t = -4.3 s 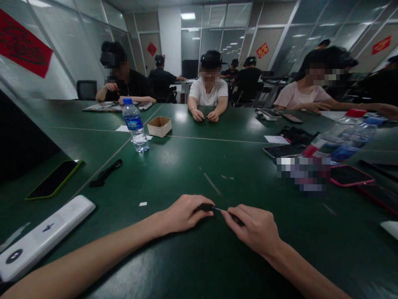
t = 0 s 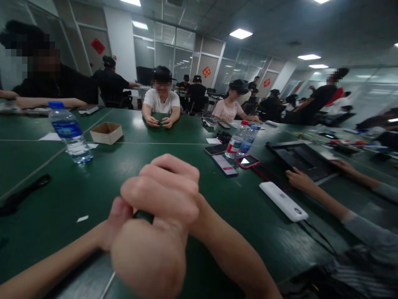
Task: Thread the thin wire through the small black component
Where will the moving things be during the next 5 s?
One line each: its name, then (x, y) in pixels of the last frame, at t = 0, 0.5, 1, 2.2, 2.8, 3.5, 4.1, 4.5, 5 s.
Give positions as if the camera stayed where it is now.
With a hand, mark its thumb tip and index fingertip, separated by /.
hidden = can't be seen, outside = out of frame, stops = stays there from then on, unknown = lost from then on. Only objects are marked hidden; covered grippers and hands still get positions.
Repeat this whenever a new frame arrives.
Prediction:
small black component: hidden hidden (154, 204) (154, 198) (153, 195) stops
thin metal pin tool with black handle: (112, 279) (138, 212) (151, 179) (169, 195) (157, 224) (170, 197) (168, 198) (149, 241) (170, 197)

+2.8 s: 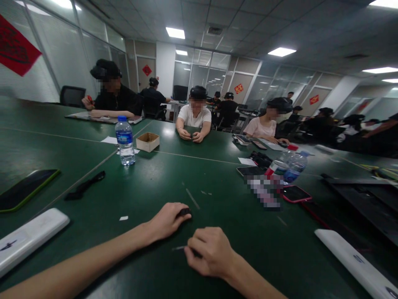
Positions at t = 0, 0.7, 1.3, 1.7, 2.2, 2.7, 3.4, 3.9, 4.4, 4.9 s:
thin metal pin tool with black handle: (187, 248) (201, 220) (199, 221) (179, 267) (201, 219) (201, 219) (201, 224) (197, 232) (200, 222) (203, 216)
left hand: (190, 216)/(192, 213) (189, 218)/(193, 211) (189, 218)/(192, 216) (190, 215)/(193, 214) (190, 218)/(193, 214) (190, 220)/(193, 215) (190, 224)/(192, 221) (190, 216)/(192, 210) (183, 203)/(192, 209) (185, 209)/(182, 203)
right hand: (190, 245)/(192, 247) (200, 220)/(201, 223) (200, 223)/(200, 225) (187, 254)/(192, 254) (201, 219)/(203, 223) (200, 220)/(202, 223) (202, 224)/(203, 227) (195, 233)/(198, 236) (199, 222)/(200, 226) (204, 217)/(205, 221)

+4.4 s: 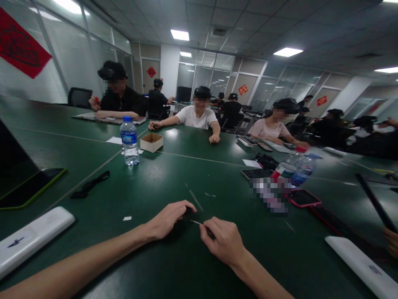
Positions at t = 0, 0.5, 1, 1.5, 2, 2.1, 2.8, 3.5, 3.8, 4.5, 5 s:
small black component: (186, 213) (184, 209) (183, 212) (183, 213) (184, 216) (185, 216) (184, 219) (184, 220) (184, 219) (188, 219) (187, 221)
left hand: (187, 206)/(195, 212) (189, 212)/(186, 205) (187, 216)/(187, 210) (189, 216)/(183, 211) (191, 221)/(187, 214) (191, 221)/(188, 215) (188, 224)/(181, 218) (188, 224)/(181, 220) (188, 223)/(183, 219) (193, 223)/(194, 215) (194, 223)/(190, 222)
right hand: (203, 226)/(204, 230) (208, 220)/(209, 225) (206, 222)/(208, 225) (205, 223)/(207, 225) (205, 223)/(205, 226) (204, 225)/(205, 227) (204, 224)/(205, 226) (203, 224)/(205, 227) (204, 224)/(204, 227) (204, 222)/(204, 226) (203, 223)/(201, 222)

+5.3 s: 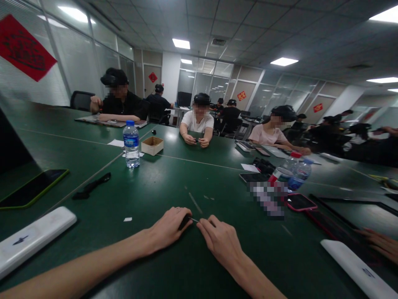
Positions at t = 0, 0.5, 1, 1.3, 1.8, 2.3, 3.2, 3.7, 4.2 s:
small black component: (185, 220) (185, 222) (186, 225) (187, 227) (184, 230) (181, 234) (182, 230) stops
thin metal pin tool with black handle: (198, 222) (196, 224) (197, 226) (197, 231) (195, 232) (195, 236) (195, 230) stops
left hand: (191, 223)/(191, 219) (189, 221)/(184, 222) (190, 224)/(185, 226) (190, 230)/(184, 231) (190, 231)/(183, 232) (190, 237)/(183, 236) (192, 233)/(184, 231) (190, 228)/(184, 227) (191, 230)/(184, 230)
right hand: (201, 225)/(201, 225) (200, 227)/(200, 228) (200, 229)/(200, 231) (200, 234)/(200, 234) (198, 235)/(198, 236) (198, 238)/(198, 241) (197, 231)/(201, 234) (197, 229)/(199, 232) (198, 231)/(201, 235)

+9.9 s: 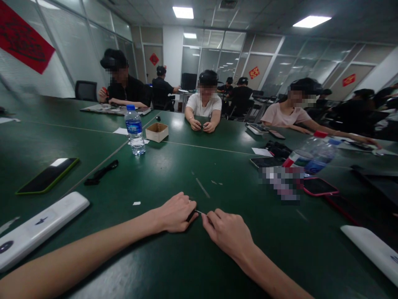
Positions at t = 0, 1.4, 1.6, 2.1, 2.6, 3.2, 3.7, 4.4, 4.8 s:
thin metal pin tool with black handle: (205, 215) (204, 212) (205, 209) (203, 210) (202, 224) (206, 213) (207, 212) (206, 213) (195, 232)
right hand: (205, 216)/(209, 221) (206, 213)/(207, 215) (205, 211)/(208, 214) (202, 211)/(207, 214) (198, 226)/(207, 227) (204, 214)/(211, 216) (205, 211)/(212, 216) (206, 214)/(212, 218) (192, 236)/(194, 228)

